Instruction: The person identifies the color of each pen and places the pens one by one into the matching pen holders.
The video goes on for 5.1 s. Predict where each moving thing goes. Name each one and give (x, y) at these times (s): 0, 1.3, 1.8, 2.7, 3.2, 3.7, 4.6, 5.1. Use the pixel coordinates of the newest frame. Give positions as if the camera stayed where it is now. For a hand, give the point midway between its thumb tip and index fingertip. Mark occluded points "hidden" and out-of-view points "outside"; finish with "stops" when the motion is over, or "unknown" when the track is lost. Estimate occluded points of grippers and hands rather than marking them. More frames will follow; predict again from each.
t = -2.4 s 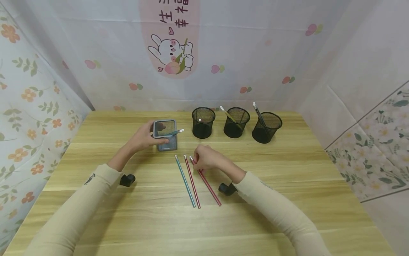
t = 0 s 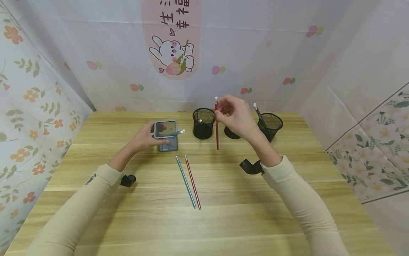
red pencil with white eraser: (217, 124) (211, 112) (207, 119) (204, 124) stops
right hand: (218, 111) (216, 105) (210, 115) (206, 122) (207, 122) (209, 123) (204, 138) (196, 154)

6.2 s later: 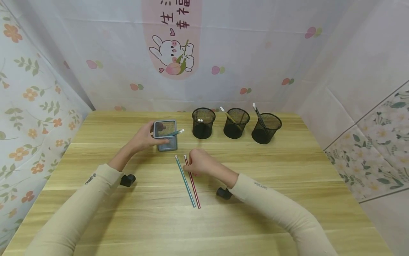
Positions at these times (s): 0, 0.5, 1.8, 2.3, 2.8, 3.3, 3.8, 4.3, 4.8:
red pencil with white eraser: (192, 182) (193, 182) (195, 181) (196, 181) (198, 179) (202, 176) (205, 171) (208, 160) (209, 147)
right hand: (190, 170) (191, 171) (194, 170) (193, 170) (194, 168) (197, 166) (199, 159) (203, 149) (204, 139)

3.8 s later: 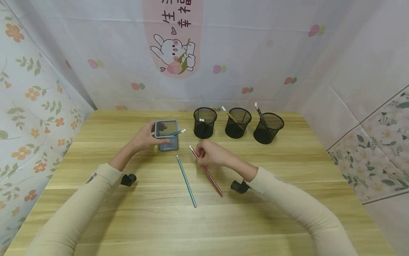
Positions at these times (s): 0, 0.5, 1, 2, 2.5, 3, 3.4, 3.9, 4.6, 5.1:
red pencil with white eraser: (206, 171) (209, 160) (211, 147) (216, 119) (215, 110) (211, 111) (207, 117) (205, 120) (203, 123) (200, 122)
right hand: (201, 159) (204, 149) (206, 139) (216, 112) (218, 105) (215, 106) (210, 112) (208, 118) stops

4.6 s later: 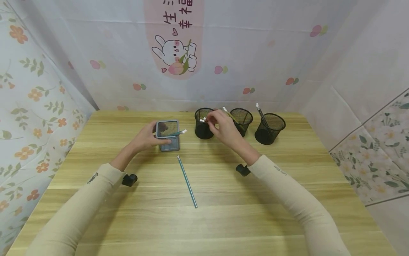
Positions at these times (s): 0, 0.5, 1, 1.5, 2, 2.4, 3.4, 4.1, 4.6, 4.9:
teal pencil with white eraser: (188, 182) (188, 182) (188, 182) (188, 182) (188, 182) (188, 182) (187, 182) (189, 183) (194, 177) (195, 174)
right hand: (210, 120) (212, 118) (207, 128) (201, 139) (194, 157) (188, 167) (184, 175) (185, 175) (190, 169) (191, 166)

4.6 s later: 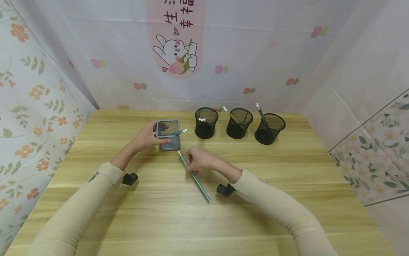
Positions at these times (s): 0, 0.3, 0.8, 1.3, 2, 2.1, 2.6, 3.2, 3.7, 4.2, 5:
teal pencil with white eraser: (194, 176) (196, 173) (196, 168) (190, 154) (184, 131) (183, 128) (179, 115) (179, 114) (176, 120) (173, 126) (172, 135)
right hand: (190, 169) (192, 165) (192, 160) (188, 146) (184, 124) (184, 122) (181, 110) (181, 109) (178, 117) (175, 123) (173, 133)

